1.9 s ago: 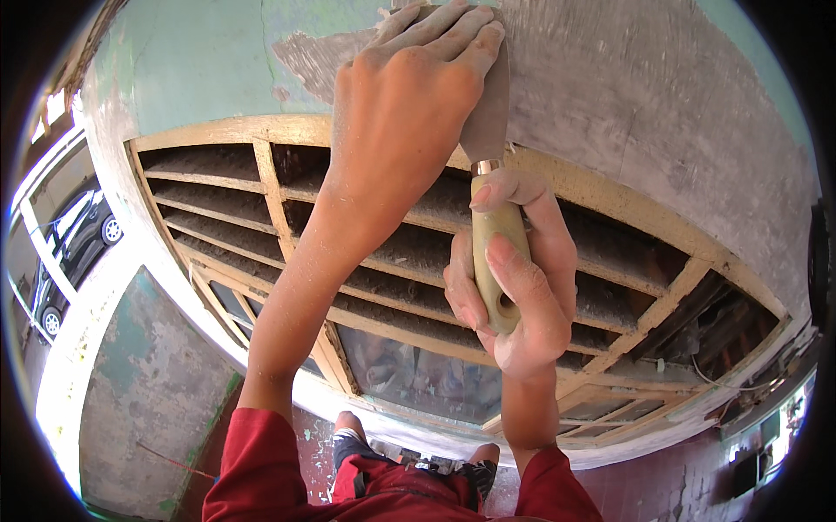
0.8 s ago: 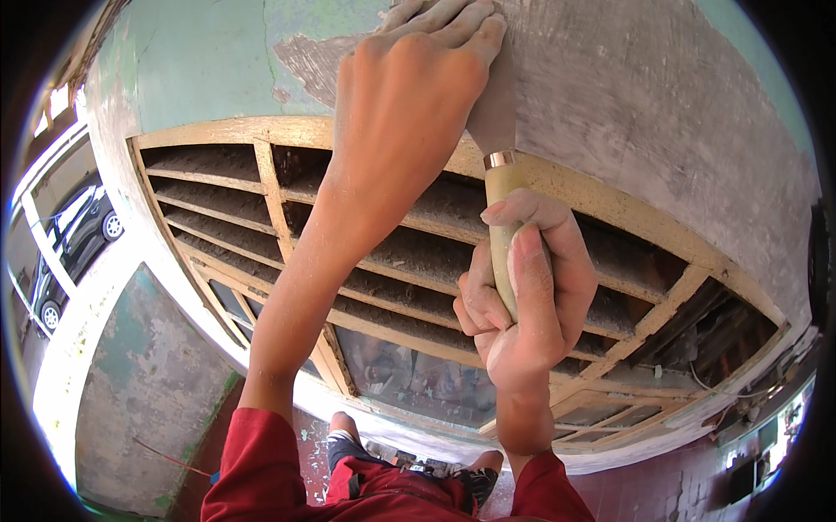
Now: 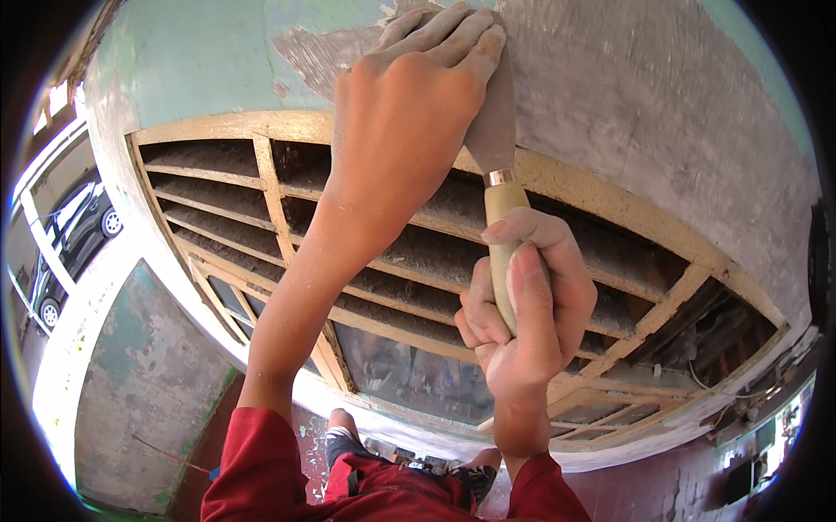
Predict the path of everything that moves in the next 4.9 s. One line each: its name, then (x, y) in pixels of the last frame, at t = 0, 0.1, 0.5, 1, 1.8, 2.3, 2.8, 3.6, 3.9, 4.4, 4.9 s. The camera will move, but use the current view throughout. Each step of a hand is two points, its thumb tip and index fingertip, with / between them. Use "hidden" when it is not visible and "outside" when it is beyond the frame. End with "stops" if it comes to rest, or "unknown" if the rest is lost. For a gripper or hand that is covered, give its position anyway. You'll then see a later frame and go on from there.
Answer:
metal paint scraper with beige handle: (500, 177) (504, 164) (499, 152) (507, 177) (492, 169) (491, 166) (486, 190) (477, 175) (470, 171) (478, 170) (471, 180)
left hand: (468, 69)/(488, 18) (470, 63)/(491, 13) (467, 54)/(490, 6) (472, 74)/(496, 19) (457, 67)/(490, 14) (447, 73)/(485, 25) (446, 83)/(488, 36) (462, 76)/(484, 21) (453, 74)/(470, 21) (463, 75)/(479, 26) (465, 82)/(482, 30)
right hand: (520, 241)/(475, 221) (526, 238)/(480, 219) (525, 225)/(479, 206) (528, 242)/(482, 222) (517, 234)/(471, 214) (520, 229)/(468, 212) (512, 245)/(461, 226) (495, 242)/(455, 222) (481, 238)/(443, 223) (489, 230)/(449, 220) (479, 244)/(442, 226)

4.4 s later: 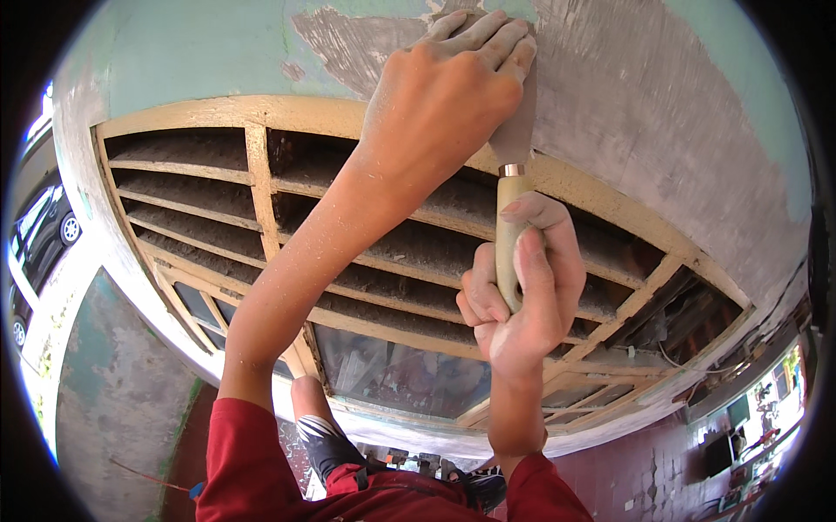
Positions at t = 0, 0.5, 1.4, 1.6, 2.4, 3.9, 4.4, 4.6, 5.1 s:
metal paint scraper with beige handle: (512, 171) (507, 180) (516, 174) (516, 179) (522, 159) (515, 172) (521, 178) (523, 153) (523, 164)
left hand: (493, 79)/(516, 37) (496, 86)/(520, 41) (490, 80)/(519, 36) (491, 77)/(521, 32) (479, 67)/(524, 26) (486, 69)/(519, 26) (490, 75)/(519, 30) (491, 60)/(521, 16) (490, 65)/(525, 21)
right hand: (527, 227)/(488, 217) (518, 240)/(484, 222) (547, 243)/(496, 232) (535, 247)/(502, 256) (523, 240)/(520, 282) (506, 264)/(503, 292) (528, 256)/(514, 290) (530, 238)/(518, 272) (527, 254)/(512, 283)

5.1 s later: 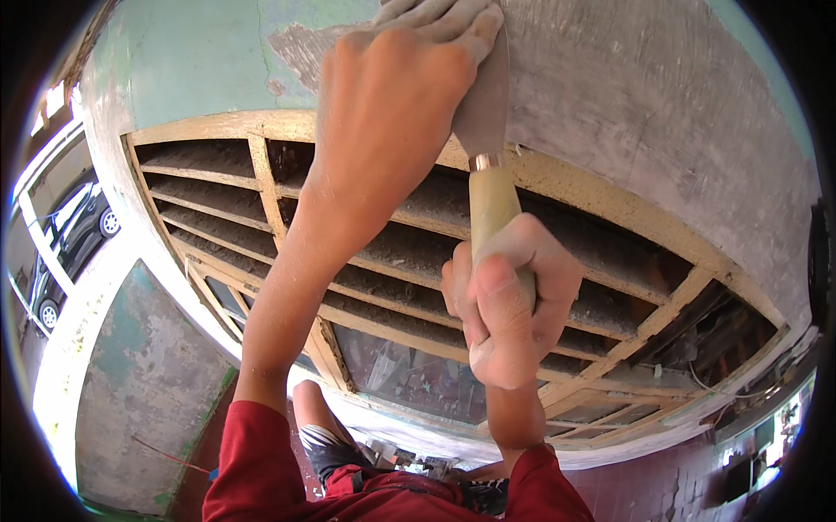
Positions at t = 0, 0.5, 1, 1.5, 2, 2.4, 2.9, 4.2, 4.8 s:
metal paint scraper with beige handle: (486, 163) (489, 168) (490, 190) (504, 163) (509, 165) (506, 163) (509, 147) (488, 165) (468, 171)
left hand: (456, 58)/(487, 3) (460, 65)/(489, 12) (471, 68)/(499, 14) (467, 57)/(498, 5) (437, 75)/(493, 22) (467, 54)/(502, 5) (436, 62)/(488, 13) (433, 71)/(481, 17) (433, 63)/(468, 9)
right hand: (478, 268)/(478, 298) (467, 270)/(474, 301) (498, 282)/(486, 309) (493, 273)/(490, 307) (506, 267)/(501, 305) (525, 267)/(499, 301) (576, 249)/(517, 283) (488, 260)/(485, 303) (488, 273)/(461, 296)

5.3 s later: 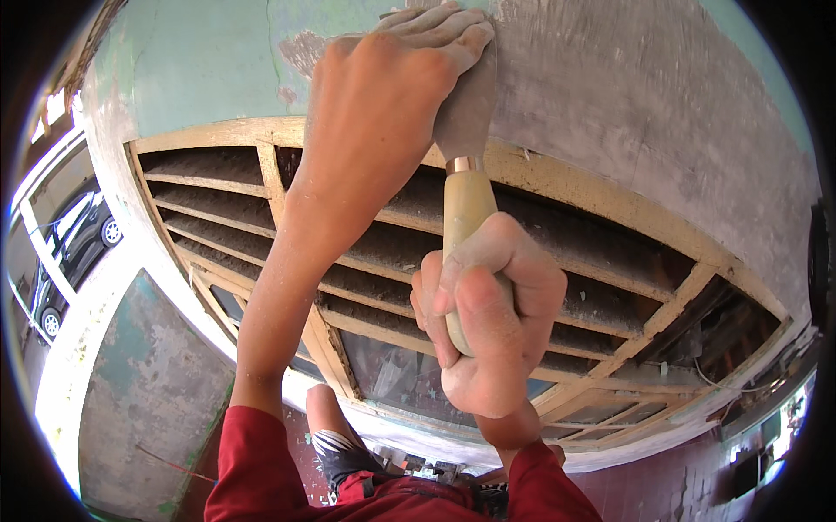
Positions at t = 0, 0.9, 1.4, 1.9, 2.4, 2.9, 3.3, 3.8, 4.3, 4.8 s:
metal paint scraper with beige handle: (464, 166) (473, 139) (474, 152) (475, 121) (481, 189) (481, 149) (483, 180) (492, 146) (491, 188) (489, 123)
left hand: (446, 76)/(491, 25) (446, 47)/(486, 2) (437, 45)/(479, 0) (439, 41)/outside (449, 76)/(485, 27) (445, 56)/(483, 8) (454, 76)/(493, 22) (458, 55)/(491, 10) (461, 67)/(499, 18) (448, 34)/outside
right hand: (451, 275)/(447, 307) (487, 240)/(460, 280) (474, 221)/(463, 279) (488, 210)/(466, 261) (488, 278)/(465, 312) (500, 248)/(475, 292) (499, 269)/(470, 306) (515, 245)/(482, 290) (508, 272)/(480, 305) (514, 214)/(480, 270)

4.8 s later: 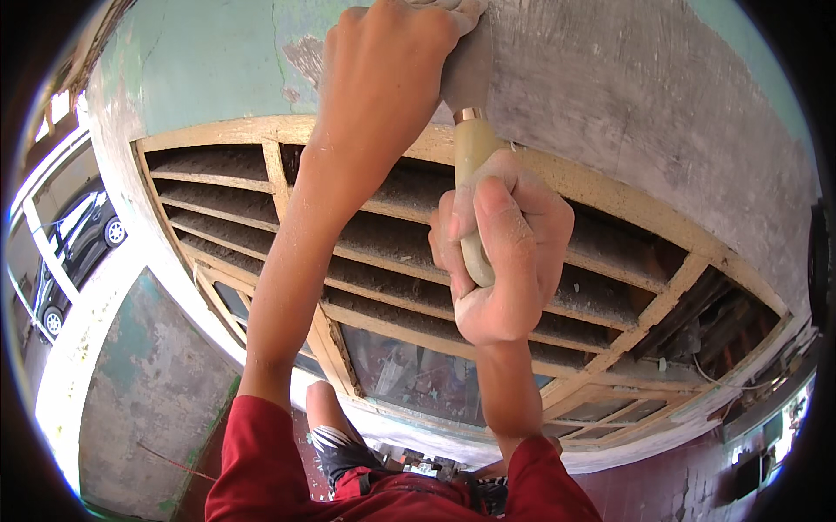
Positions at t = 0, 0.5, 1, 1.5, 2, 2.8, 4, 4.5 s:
metal paint scraper with beige handle: (470, 117) (469, 164) (479, 129) (486, 130) (476, 166) (466, 143) (468, 149) (466, 131)
left hand: (437, 40)/outside (430, 70)/(480, 27) (448, 51)/(469, 9) (445, 48)/(468, 8) (432, 85)/(463, 37) (437, 65)/(464, 19) (429, 60)/(463, 16) (431, 54)/(462, 12)
right hand: (487, 191)/(463, 247) (497, 223)/(468, 267) (506, 198)/(481, 257) (505, 202)/(488, 257) (506, 236)/(473, 269) (486, 224)/(464, 268) (485, 202)/(462, 256) (493, 190)/(463, 247)

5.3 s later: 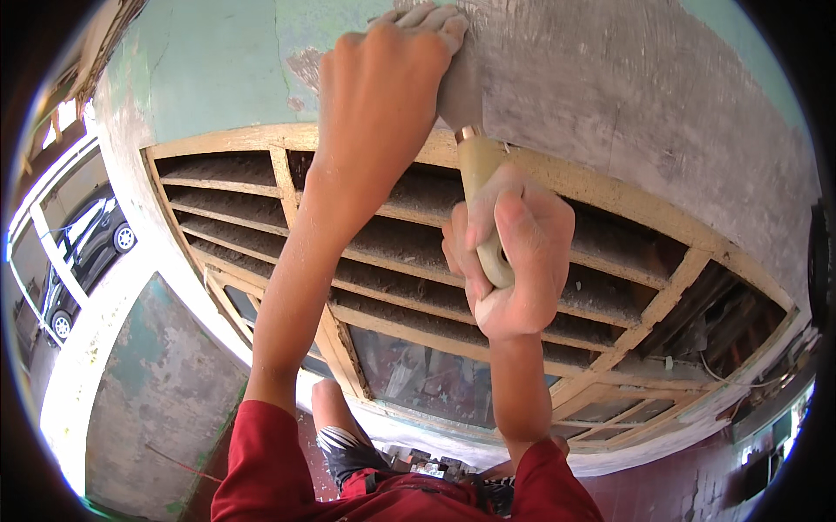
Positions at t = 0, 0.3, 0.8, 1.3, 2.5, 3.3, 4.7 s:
metal paint scraper with beige handle: (470, 134) (475, 136) (468, 159) (472, 140) (482, 331) (507, 209) (492, 171)
left hand: (412, 71)/(454, 24) (436, 56)/(456, 19) (413, 77)/(459, 34) (433, 51)/(457, 20) (452, 288)/(458, 265) (628, 194)/(626, 166) (616, 146)/(578, 119)
right hand: (487, 202)/(479, 255) (511, 193)/(487, 248) (506, 212)/(473, 260) (512, 206)/(476, 250) (484, 365)/(452, 372) (490, 210)/(485, 192) (487, 188)/(480, 147)

